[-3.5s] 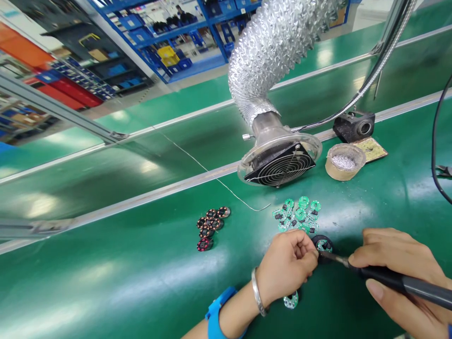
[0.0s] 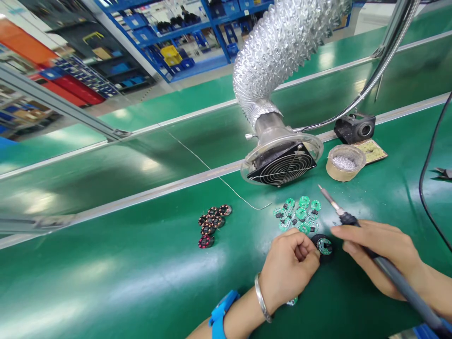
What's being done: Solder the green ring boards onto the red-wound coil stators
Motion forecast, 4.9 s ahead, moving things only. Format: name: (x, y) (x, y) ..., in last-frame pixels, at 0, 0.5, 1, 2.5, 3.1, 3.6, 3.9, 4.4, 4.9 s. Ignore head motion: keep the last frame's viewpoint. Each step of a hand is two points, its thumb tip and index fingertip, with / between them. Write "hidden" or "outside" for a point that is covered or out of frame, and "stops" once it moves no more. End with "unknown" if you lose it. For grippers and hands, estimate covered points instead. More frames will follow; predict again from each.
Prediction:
soldering iron: (374, 254) (366, 256) (359, 257) (355, 253) (349, 249) (344, 247) (350, 252) (354, 255) (355, 254)
stator with green ring board: (325, 247) (331, 248) (323, 249) (292, 316) (208, 151) (183, 157) stops
stator with green ring board: (292, 300) (292, 300) (292, 300) (294, 320) (203, 153) (172, 160) stops
bunch of red-wound coil stators: (212, 223) (212, 223) (212, 223) (212, 223) (212, 223) (222, 225) (256, 247) (246, 250) (244, 245)
red-wound coil stator: hidden hidden hidden hidden hidden hidden (267, 243) (284, 256) (310, 251)
left hand: (312, 255)/(316, 260) (319, 252)/(321, 251) (321, 253)/(316, 248) (297, 324)/(306, 286) (220, 157)/(216, 156) (238, 232)/(235, 208) (272, 252)/(273, 233) (279, 264)/(292, 237) (312, 259)/(317, 247)
right hand: (351, 246)/(335, 237) (340, 252)/(329, 246) (335, 251)/(324, 246) (337, 249)/(324, 243) unknown

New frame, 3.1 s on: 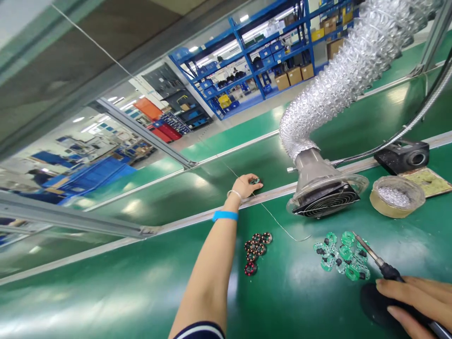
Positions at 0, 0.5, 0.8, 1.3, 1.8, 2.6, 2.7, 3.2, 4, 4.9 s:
soldering iron: (421, 313) (413, 307) (424, 318) (431, 323) (432, 321) outside outside (419, 320) (438, 329) outside
stator with green ring board: (256, 180) (255, 199) stops
stator with green ring board: (252, 182) (248, 203) stops
bunch of red-wound coil stators: (256, 250) (266, 251) (300, 282) (291, 285) (288, 278) stops
red-wound coil stator: hidden hidden (310, 279) (331, 300) (364, 301) (376, 303) (378, 304) (380, 302) (389, 309) (385, 308)
green ring board: hidden hidden hidden hidden hidden hidden hidden hidden (376, 300) (393, 295)
left hand: (262, 183)/(258, 182) (280, 261)/(277, 235) (317, 292)/(316, 269) (326, 310)/(341, 279) (368, 314)/(374, 298) (361, 304)/(368, 308) (364, 310)/(375, 305) (350, 286)/(358, 297) (364, 299)/(373, 307) (370, 318)/(383, 301)

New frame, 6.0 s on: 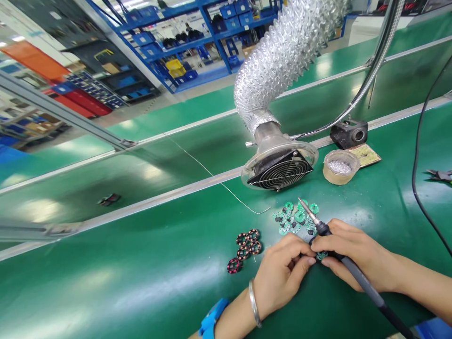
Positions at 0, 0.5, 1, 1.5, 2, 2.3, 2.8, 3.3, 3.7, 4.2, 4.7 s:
soldering iron: (346, 260) (351, 273) (378, 279) (381, 291) (378, 276) (345, 263) (346, 263) (347, 275) (345, 271) (383, 274) (375, 276)
left hand: (312, 258)/(316, 260) (308, 256)/(311, 261) (307, 257)/(313, 263) (308, 257)/(313, 260) (307, 257)/(313, 261) (306, 259)/(312, 261) (307, 259)/(313, 262) (312, 259)/(307, 265) stops
right hand: (328, 256)/(315, 254) (331, 266)/(315, 265) (361, 278)/(339, 259) (360, 282)/(345, 281) (356, 268)/(337, 256) (330, 250)/(312, 248) (330, 251)/(311, 247) (330, 259)/(310, 258) (333, 259)/(311, 257) (365, 276)/(347, 271) (353, 266)/(342, 276)

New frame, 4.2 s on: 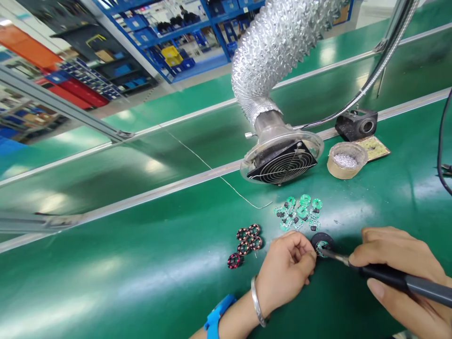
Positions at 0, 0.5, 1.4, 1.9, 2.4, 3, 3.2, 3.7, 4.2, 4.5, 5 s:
soldering iron: (394, 278) (387, 281) (353, 261) stops
left hand: (313, 258)/(313, 260) (311, 258)/(313, 261) (324, 266)/(317, 252) (308, 265)/(320, 259) (305, 265)/(312, 266) (326, 257)/(322, 249) (320, 260)/(314, 248) (312, 262)/(312, 264) (316, 261)/(320, 264) (302, 271)/(304, 274) (312, 257)/(316, 259)
right hand: (373, 278)/(354, 273) (362, 268)/(349, 278) (336, 254)/(321, 249) (335, 254)/(317, 248) (332, 253)/(316, 247) (333, 253)/(313, 242) (333, 254)/(314, 243) (334, 253)/(319, 244) (333, 253)/(319, 244) (334, 254)/(318, 247) (334, 253)/(317, 247)

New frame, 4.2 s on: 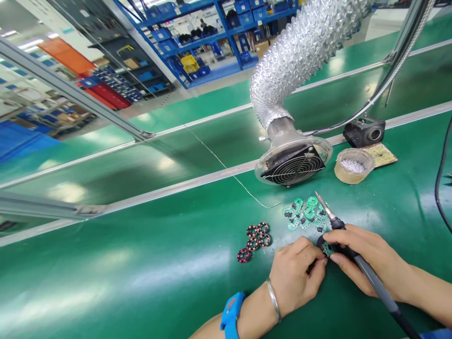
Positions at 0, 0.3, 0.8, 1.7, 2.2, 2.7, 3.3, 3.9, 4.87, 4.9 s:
soldering iron: (357, 258) (357, 261) (355, 261) (357, 261) (359, 277) (361, 276) (404, 286) (398, 291) stops
left hand: (322, 261)/(325, 264) (308, 269)/(311, 271) (318, 256)/(322, 258) (327, 261)/(328, 264) (327, 261)/(323, 263) (317, 259)/(320, 265) stops
right hand: (338, 253)/(325, 243) (339, 254)/(324, 246) (340, 253)/(323, 245) (341, 254)/(324, 248) (345, 273)/(321, 267) (351, 270)/(326, 267) (387, 283)/(369, 279) (377, 282)/(363, 285) (381, 286)/(364, 287) (379, 288)/(363, 288)

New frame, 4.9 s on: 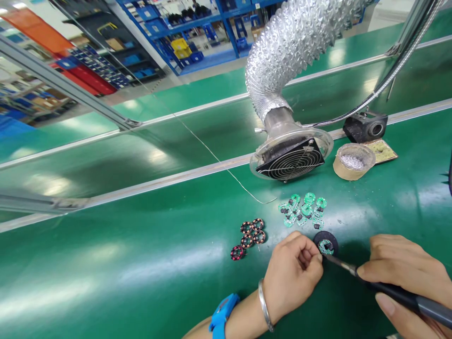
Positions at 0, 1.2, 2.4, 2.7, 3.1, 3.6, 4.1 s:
soldering iron: (399, 294) (365, 259) (356, 251) (355, 253) (356, 252) (357, 249) (352, 267)
red-wound coil stator: (326, 249) (332, 247) (299, 271) (283, 280) stops
green ring board: (326, 247) (332, 246) (299, 268) (283, 279) stops
red-wound coil stator: hidden hidden (260, 238) (260, 238) (285, 240) (327, 240) (323, 240)
left hand: (315, 258)/(318, 265) (321, 254)/(324, 256) (306, 277)/(304, 278) (271, 278)/(274, 257) (284, 245)/(290, 245) (319, 245)/(327, 253) (313, 248)/(312, 246)
right hand: (379, 289)/(362, 290) (343, 252)/(332, 249) (339, 248)/(327, 241) (337, 250)/(326, 241) (338, 244)/(326, 239) (345, 241)/(328, 235) (333, 255)/(322, 257)

